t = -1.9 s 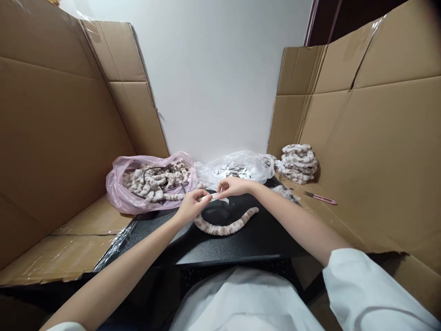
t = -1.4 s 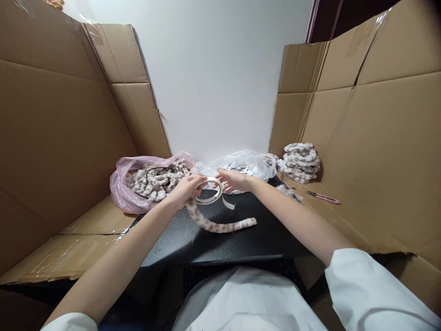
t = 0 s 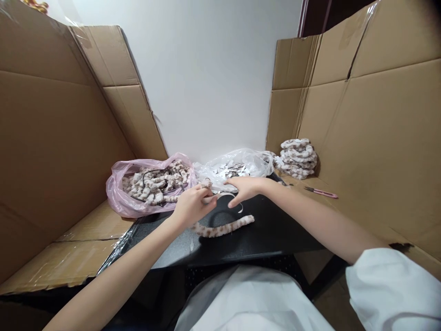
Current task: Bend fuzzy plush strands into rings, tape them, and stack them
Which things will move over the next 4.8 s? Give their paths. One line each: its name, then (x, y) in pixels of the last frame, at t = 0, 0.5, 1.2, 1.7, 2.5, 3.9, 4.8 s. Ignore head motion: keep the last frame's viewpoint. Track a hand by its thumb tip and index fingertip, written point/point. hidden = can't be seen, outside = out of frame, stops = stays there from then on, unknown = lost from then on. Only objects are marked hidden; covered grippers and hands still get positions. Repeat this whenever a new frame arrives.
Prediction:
fuzzy white-brown plush strand: (204, 231) (205, 232) (207, 219) (205, 223) (213, 238) (216, 238) (220, 231)
white tape roll: (223, 196) (214, 195) (209, 200) (206, 204) stops
white tape strip: hidden (222, 216) (253, 196) (281, 154) (234, 192) (243, 215) (242, 209)
left hand: (215, 198)/(210, 201) (214, 195)/(210, 200) (222, 195)/(216, 202) (221, 189)/(211, 200) (228, 189)/(223, 203) (230, 192)/(228, 193) (233, 186)/(233, 187)
right hand: (228, 209)/(224, 191) (220, 197)/(224, 203) (238, 178)/(243, 181) (277, 141)/(277, 132) (230, 197)/(243, 168) (226, 195)/(230, 202) (235, 176)/(239, 182)

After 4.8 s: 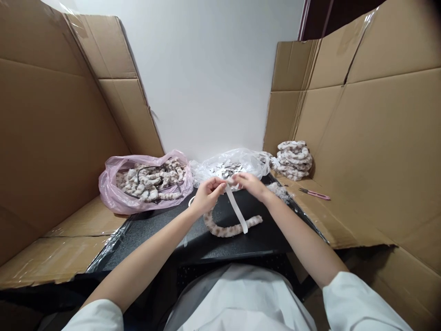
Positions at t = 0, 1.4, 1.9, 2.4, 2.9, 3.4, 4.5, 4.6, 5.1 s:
white tape strip: (236, 208) (244, 207) (236, 202) (235, 201) (232, 199) (229, 195) (224, 196) (224, 197) (218, 203)
left hand: (229, 184)/(228, 186) (238, 198)/(238, 201) (230, 196)/(230, 198) (228, 196)/(228, 197) (232, 198)/(228, 199) (232, 200)/(230, 202) (227, 196)/(225, 198) (228, 197)/(225, 198) (227, 197)/(223, 193)
right hand: (231, 174)/(235, 181) (232, 196)/(231, 189) (230, 189)/(235, 182) (229, 190)/(234, 186) (228, 196)/(234, 190) (231, 197)/(233, 195) (231, 202)/(230, 201) (231, 203)/(229, 202) (236, 190)/(236, 189)

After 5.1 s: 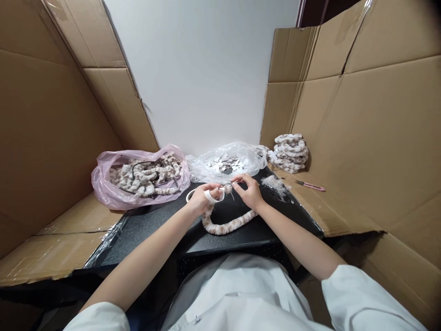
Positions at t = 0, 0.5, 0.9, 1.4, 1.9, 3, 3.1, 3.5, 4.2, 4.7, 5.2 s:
fuzzy white-brown plush strand: (211, 228) (213, 225) (216, 224) (214, 225) (215, 225) (213, 226) (213, 226) (214, 228) (218, 219) stops
white tape strip: (216, 198) (224, 208) (236, 201) (234, 204) (234, 202) (230, 190) (229, 191) (228, 198) (229, 190) (227, 190) (228, 194)
left hand: (224, 191)/(220, 188) (226, 198)/(226, 200) (230, 201)/(231, 207) (230, 200)/(227, 199) (230, 197)/(227, 197) (227, 197)/(223, 198) (226, 197)/(223, 198) (226, 194)/(222, 195) (224, 197)/(225, 201) (223, 193)/(223, 198) (222, 191)/(221, 194)
right hand: (234, 184)/(233, 183) (229, 184)/(233, 195) (227, 196)/(227, 198) (227, 194)/(228, 193) (227, 192)/(229, 191) (226, 194)/(226, 196) (226, 195)/(226, 198) (225, 195)/(221, 197) (222, 180)/(226, 184) (218, 182)/(222, 185) (228, 195)/(226, 198)

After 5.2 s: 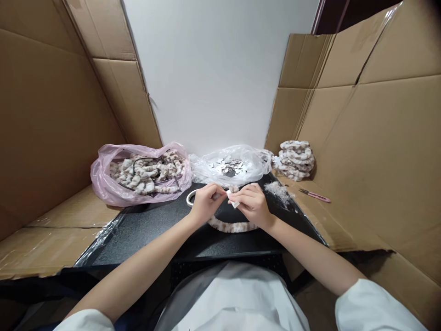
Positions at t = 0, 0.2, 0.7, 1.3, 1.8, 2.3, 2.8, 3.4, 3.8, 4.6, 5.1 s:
fuzzy white-brown plush strand: (216, 223) (218, 225) (218, 226) (214, 232) (213, 231) (214, 234) (215, 231) (222, 230) (224, 228) stops
white tape strip: (232, 199) (232, 201) (233, 202) (229, 197) (229, 198) (231, 199) (229, 198) (241, 210) (243, 212) (236, 207) (233, 194)
left hand: (225, 194)/(224, 198) (225, 194)/(225, 198) (229, 194)/(229, 196) (230, 195)/(226, 194) (225, 195)/(226, 193) (229, 202)/(228, 199) (228, 196)/(225, 194) (233, 211)/(236, 213) (235, 211)/(233, 214) (233, 208)/(233, 211) (234, 206)/(232, 208)
right hand: (232, 200)/(229, 202) (232, 204)/(229, 206) (234, 202)/(225, 188) (228, 202)/(228, 205) (230, 204)/(231, 207) (229, 205)/(233, 207) (230, 210)/(228, 210) (235, 196)/(231, 202) (232, 197)/(239, 210) (228, 202)/(231, 203) (229, 196)/(232, 200)

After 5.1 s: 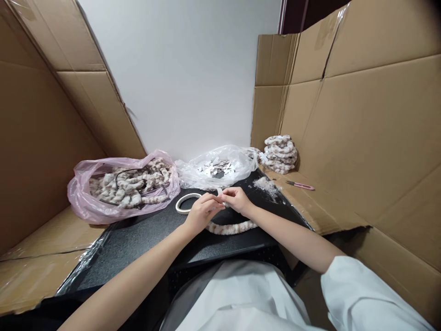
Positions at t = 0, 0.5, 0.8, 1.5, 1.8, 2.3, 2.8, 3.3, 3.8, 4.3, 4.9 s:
fuzzy white-brown plush strand: (213, 227) (212, 227) (211, 230) (209, 243) (210, 241) (211, 241) (210, 237) (211, 231) (212, 228) (209, 229) (208, 230)
left hand: (223, 207)/(221, 209) (220, 203)/(217, 206) (222, 201)/(216, 206) (224, 204)/(218, 211) (221, 201)/(217, 206) (218, 201)/(215, 205) (220, 198)/(219, 203) (218, 198)/(219, 198) (216, 203)/(218, 202) (216, 197)/(219, 198) (221, 201)/(220, 198)
right hand: (217, 197)/(221, 201) (216, 200)/(223, 205) (217, 200)/(221, 205) (218, 203)/(219, 205) (218, 203)/(221, 204) (218, 206)/(216, 204) (218, 207)/(216, 209) (228, 200)/(219, 197) (221, 201)/(219, 197) (220, 204)/(220, 200) (219, 199)/(224, 199)

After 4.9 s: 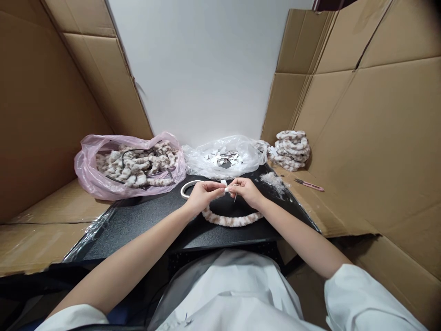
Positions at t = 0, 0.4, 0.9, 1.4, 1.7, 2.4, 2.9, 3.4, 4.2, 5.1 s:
white tape strip: (225, 187) (226, 195) (224, 195) (223, 195) (222, 194) (228, 194) (225, 198) (227, 197) (228, 198) (223, 193)
left hand: (228, 190)/(226, 188) (225, 193)/(225, 193) (225, 199)/(225, 202) (225, 192)/(226, 194) (223, 193)/(223, 190) (225, 196)/(228, 193) (224, 193)/(226, 196) (228, 199)/(227, 195) (228, 200)/(229, 197) (224, 192)/(223, 194)
right hand: (226, 189)/(230, 189) (226, 196)/(227, 195) (229, 194)/(226, 195) (228, 196)/(224, 197) (227, 195)/(223, 198) (227, 194)/(228, 194) (225, 201)/(228, 198) (226, 197)/(227, 196) (227, 200)/(228, 199) (227, 196)/(223, 193)

